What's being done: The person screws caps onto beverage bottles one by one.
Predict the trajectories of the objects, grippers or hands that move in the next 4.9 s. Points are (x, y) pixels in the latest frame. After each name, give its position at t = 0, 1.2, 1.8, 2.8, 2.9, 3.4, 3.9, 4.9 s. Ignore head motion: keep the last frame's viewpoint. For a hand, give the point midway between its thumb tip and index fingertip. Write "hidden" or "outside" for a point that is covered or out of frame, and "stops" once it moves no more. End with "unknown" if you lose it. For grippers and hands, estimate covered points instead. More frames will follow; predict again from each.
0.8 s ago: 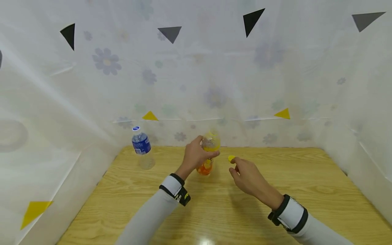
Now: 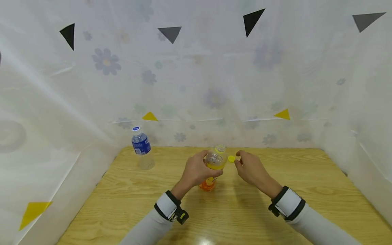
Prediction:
yellow bottle cap: (232, 159) hidden (237, 135) (238, 162) (238, 162) (237, 169) (233, 140) (223, 147)
right hand: (237, 158) (236, 157) (235, 135) (235, 162) (236, 163) (237, 170) (233, 141) (224, 146)

